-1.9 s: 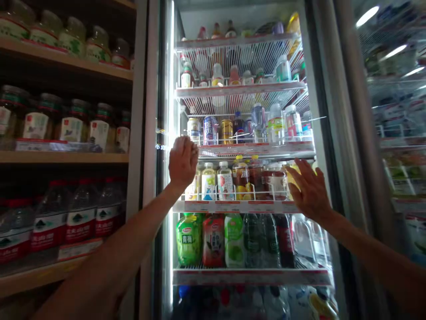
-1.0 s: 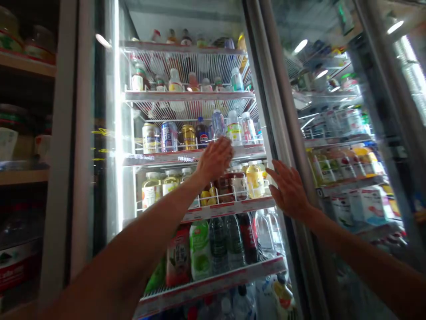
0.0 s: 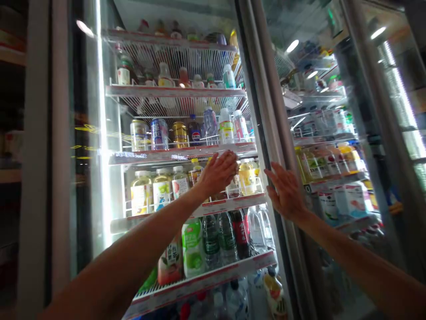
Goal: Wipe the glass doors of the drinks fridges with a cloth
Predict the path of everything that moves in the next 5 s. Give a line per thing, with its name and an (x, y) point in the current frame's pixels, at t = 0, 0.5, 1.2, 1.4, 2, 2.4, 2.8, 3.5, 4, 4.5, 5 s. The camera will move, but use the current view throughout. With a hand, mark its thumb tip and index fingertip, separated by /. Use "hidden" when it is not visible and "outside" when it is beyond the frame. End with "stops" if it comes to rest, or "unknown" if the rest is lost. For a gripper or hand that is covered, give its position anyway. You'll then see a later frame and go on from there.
small brownish cloth: (232, 161) (194, 191) (113, 185) (144, 233) (161, 264) (171, 199) (216, 219) (275, 239) (248, 198) (196, 231) (142, 245)
left hand: (238, 190)/(245, 181) (188, 205)/(198, 194) (127, 217)/(135, 201) (133, 237)/(145, 224) (148, 263)/(162, 250) (177, 234)/(184, 219) (211, 233)/(221, 222) (269, 238)/(276, 233) (248, 230)/(257, 220) (186, 244)/(198, 233) (132, 260)/(143, 248)
right hand: (268, 187)/(264, 169) (225, 193)/(219, 176) (200, 196)/(192, 181) (199, 197)/(189, 181) (205, 206)/(197, 192) (216, 216)/(209, 201) (243, 221)/(236, 204) (287, 220)/(280, 201) (270, 222)/(265, 203) (218, 222)/(210, 203) (192, 227)/(181, 209)

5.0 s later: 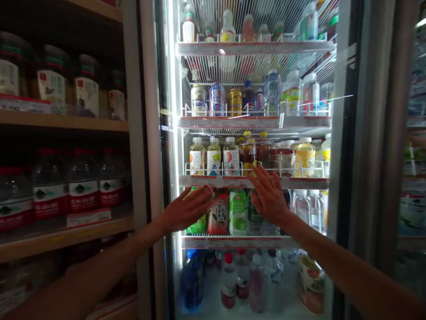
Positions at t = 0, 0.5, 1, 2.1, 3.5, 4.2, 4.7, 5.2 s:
small brownish cloth: (208, 196) (192, 177) (237, 197) (245, 150) (253, 167) (278, 178) (275, 190) (339, 200)
left hand: (200, 205)/(210, 198) (194, 204)/(201, 196) (224, 198)/(231, 185) (246, 171)/(251, 158) (231, 191)/(221, 166) (225, 202)/(222, 183) (226, 212)/(224, 194) (229, 220)/(222, 201)
right hand: (252, 190)/(248, 172) (251, 192)/(246, 174) (259, 195)/(254, 178) (289, 194)/(288, 177) (265, 186)/(261, 172) (278, 196)/(283, 178) (269, 208)/(270, 191) (296, 209)/(309, 193)

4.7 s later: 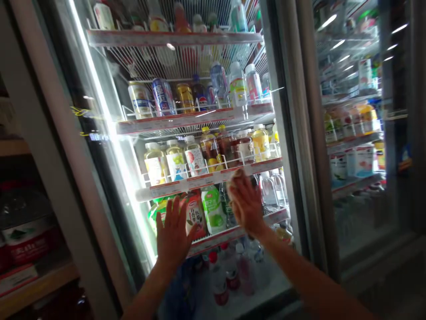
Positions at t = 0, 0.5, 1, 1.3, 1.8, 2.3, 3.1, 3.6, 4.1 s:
small brownish cloth: (237, 181) (287, 177) (229, 200) (275, 192) (229, 211) (275, 204) (253, 192) (162, 250) (141, 205)
left hand: (194, 218)/(185, 201) (199, 225)/(185, 208) (201, 232)/(190, 218) (207, 243)/(197, 226) (207, 245)/(198, 228) (204, 253)/(195, 235) (182, 254)/(163, 240) (156, 278)/(133, 262) (133, 276)/(100, 262)
right hand: (236, 200)/(232, 184) (259, 194)/(265, 177) (238, 215)/(234, 199) (256, 212)/(260, 195) (241, 225)/(236, 210) (256, 226)/(256, 210) (236, 218)/(236, 201) (179, 257)/(160, 248) (150, 247)/(130, 239)

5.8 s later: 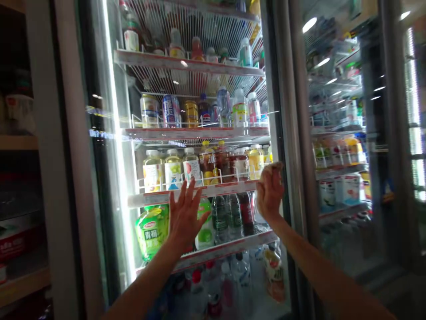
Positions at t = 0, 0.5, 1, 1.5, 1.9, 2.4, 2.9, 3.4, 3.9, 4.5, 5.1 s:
small brownish cloth: (274, 171) (243, 164) (268, 137) (214, 149) (228, 125) (234, 107) (148, 121) (111, 102) (143, 135) (245, 115) (278, 131)
left hand: (210, 209)/(203, 185) (203, 192)/(199, 170) (202, 173)/(196, 154) (200, 160)/(193, 142) (194, 157)/(186, 136) (171, 154)/(159, 131) (124, 160)/(109, 135) (70, 160)/(47, 129) (120, 155)/(109, 131) (190, 148)/(184, 127) (224, 167)/(222, 148)
right hand: (254, 189)/(257, 174) (248, 174)/(243, 162) (248, 158)/(247, 143) (230, 158)/(221, 147) (231, 140)/(226, 124) (220, 131)/(219, 112) (167, 135)/(153, 117) (119, 141)/(98, 122) (167, 140)/(148, 122) (240, 135)/(238, 118) (264, 156)/(263, 139)

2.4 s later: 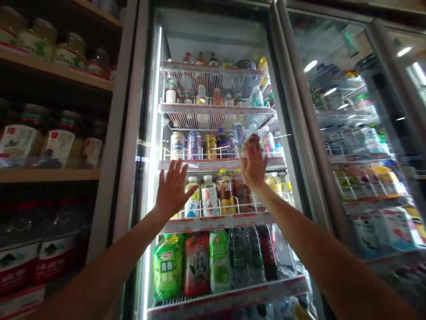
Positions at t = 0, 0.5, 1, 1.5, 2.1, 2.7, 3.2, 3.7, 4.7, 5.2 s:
small brownish cloth: (252, 143) (180, 156) (156, 143) (174, 167) (262, 149) (295, 163) (256, 199) (254, 166) (196, 161) (142, 238)
left hand: (196, 183)/(187, 163) (158, 189)/(150, 168) (122, 189)/(112, 165) (156, 185)/(151, 165) (212, 178)/(208, 159) (243, 197)/(241, 178) (243, 216)/(240, 194) (216, 221)/(213, 198) (157, 229)/(149, 204) (134, 239)/(123, 211)
right hand: (239, 163)/(238, 147) (193, 167)/(184, 152) (157, 173)/(144, 158) (193, 171)/(180, 156) (258, 166)/(255, 151) (283, 187)/(281, 171) (265, 209)/(254, 194) (249, 197)/(241, 182) (197, 198)/(185, 183) (168, 236)/(145, 231)

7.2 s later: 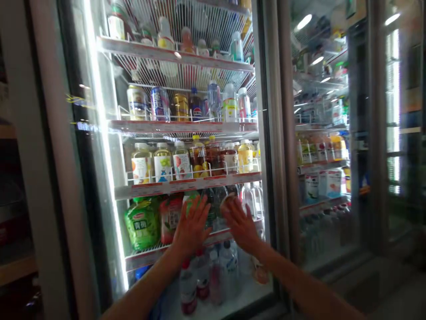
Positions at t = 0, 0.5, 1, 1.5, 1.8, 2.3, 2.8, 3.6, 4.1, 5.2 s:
small brownish cloth: (229, 204) (216, 200) (196, 190) (144, 260) (115, 277) (190, 220) (221, 213) (250, 215) (260, 222) (263, 172)
left hand: (212, 224)/(212, 203) (186, 243)/(187, 222) (161, 253)/(161, 232) (119, 278)/(117, 254) (100, 291)/(91, 266) (152, 271)/(150, 247) (193, 258)/(190, 232) (213, 247)/(212, 226) (204, 250)/(205, 228) (197, 217)/(194, 194)
right hand: (237, 210)/(231, 196) (217, 220)/(207, 207) (197, 227)/(187, 213) (161, 262)/(140, 255) (139, 279)/(117, 276) (191, 247)/(180, 237) (218, 239)/(211, 226) (245, 228)/(244, 213) (253, 239)/(251, 223) (245, 193)/(244, 179)

